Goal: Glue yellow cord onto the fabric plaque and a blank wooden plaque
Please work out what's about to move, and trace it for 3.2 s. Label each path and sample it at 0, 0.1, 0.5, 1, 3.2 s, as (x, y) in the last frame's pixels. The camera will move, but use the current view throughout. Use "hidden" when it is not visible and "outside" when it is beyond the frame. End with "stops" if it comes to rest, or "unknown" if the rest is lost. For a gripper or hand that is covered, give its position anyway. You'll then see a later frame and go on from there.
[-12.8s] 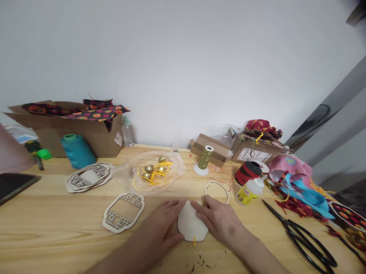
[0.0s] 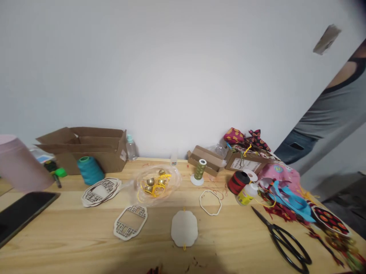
black fabric with red and orange circle pattern: hidden hidden (177, 243) (169, 244) outside

